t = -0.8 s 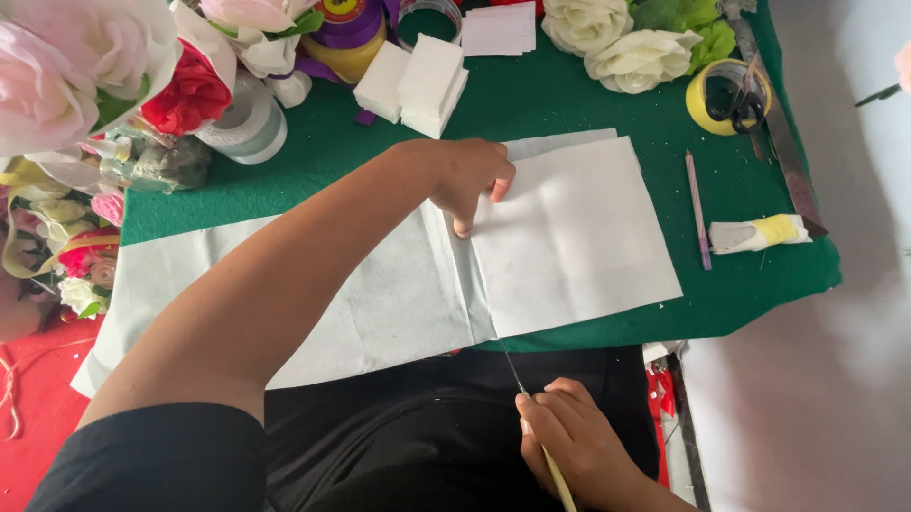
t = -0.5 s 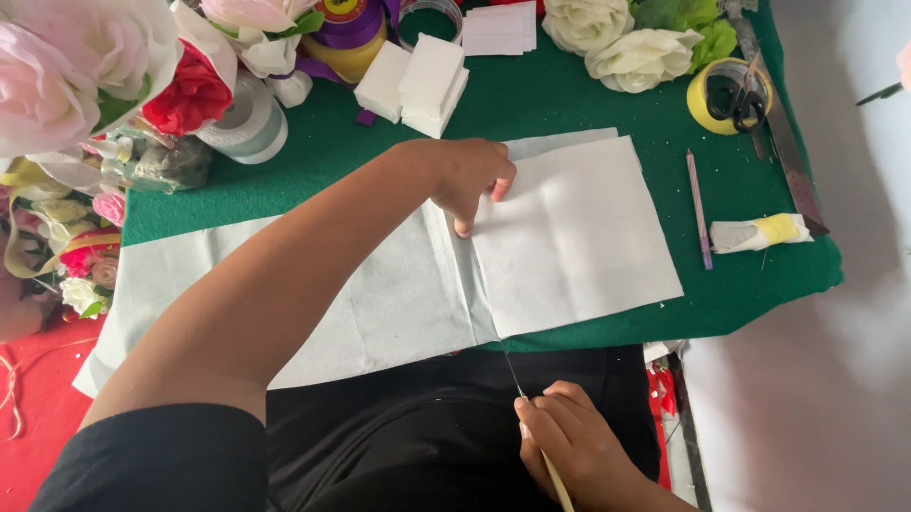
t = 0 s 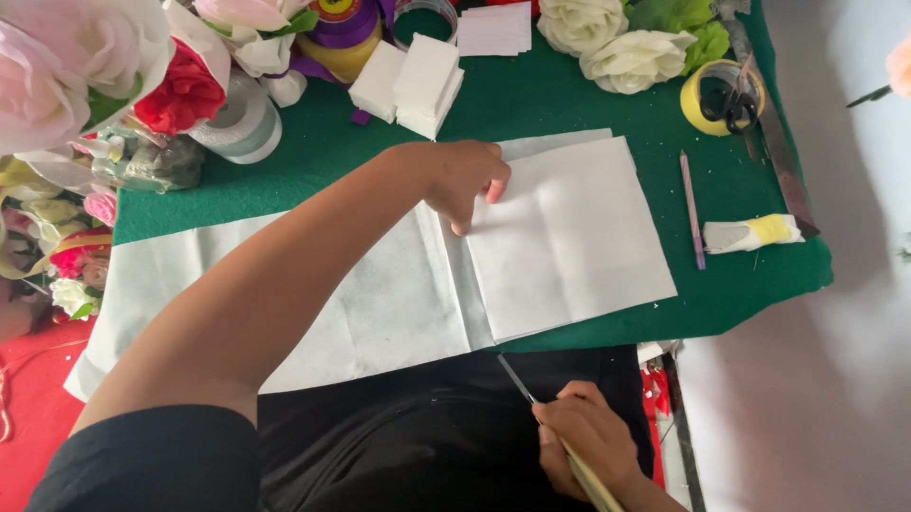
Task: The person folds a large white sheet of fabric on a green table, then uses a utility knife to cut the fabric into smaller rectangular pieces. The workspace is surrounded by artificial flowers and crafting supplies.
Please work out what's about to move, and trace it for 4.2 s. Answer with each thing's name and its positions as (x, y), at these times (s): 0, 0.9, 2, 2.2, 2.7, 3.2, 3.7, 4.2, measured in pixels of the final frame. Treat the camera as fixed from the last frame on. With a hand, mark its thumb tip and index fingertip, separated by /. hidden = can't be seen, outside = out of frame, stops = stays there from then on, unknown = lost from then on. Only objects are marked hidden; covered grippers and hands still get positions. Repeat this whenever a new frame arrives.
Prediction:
yellow utility knife: (567, 448) (589, 264) (537, 279) (516, 263) (499, 247) (484, 245) (479, 244) (468, 237)
long white fabric sheet: (335, 316) (315, 283) (370, 289) (383, 289) (386, 282) (391, 282) (382, 283) (383, 285)
white rectangular fabric piece: (567, 239) (594, 221) (619, 215) stops
left hand: (462, 235)/(487, 208) (456, 305)/(441, 228) (444, 192)/(426, 171) (444, 197)/(426, 190) (437, 185)/(432, 186) (441, 183)/(435, 184) (430, 184)/(422, 174) (439, 180)/(429, 180)
right hand: (549, 424)/(540, 411) (559, 268)/(569, 233) (533, 279)/(533, 260) (509, 261)/(510, 233) (500, 255)/(489, 227) (489, 255)/(479, 234) (483, 257)/(476, 234) (473, 259)/(465, 235)

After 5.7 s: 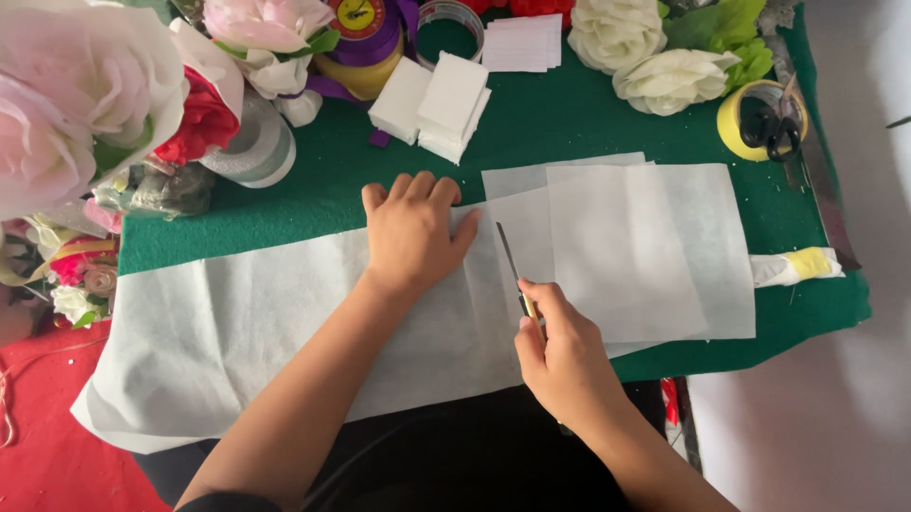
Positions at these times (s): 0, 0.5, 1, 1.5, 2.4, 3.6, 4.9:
yellow utility knife: (531, 310) (533, 307) (577, 311) (528, 284) (510, 277) (505, 277) (586, 284)
long white fabric sheet: (407, 321) (400, 314) (398, 316) (394, 318) (391, 317) (389, 315) (402, 320)
left hand: (472, 213)/(448, 205) (462, 230)/(476, 214) (459, 226)/(505, 217) (454, 224)/(507, 213) (449, 223)/(506, 206) (449, 217)/(507, 200) (447, 208)/(485, 178)
right hand: (529, 321)/(520, 294) (529, 315)/(522, 284) (578, 325)/(559, 287) (534, 289)/(516, 260) (516, 287)/(502, 258) (512, 291)/(499, 259) (588, 303)/(578, 259)

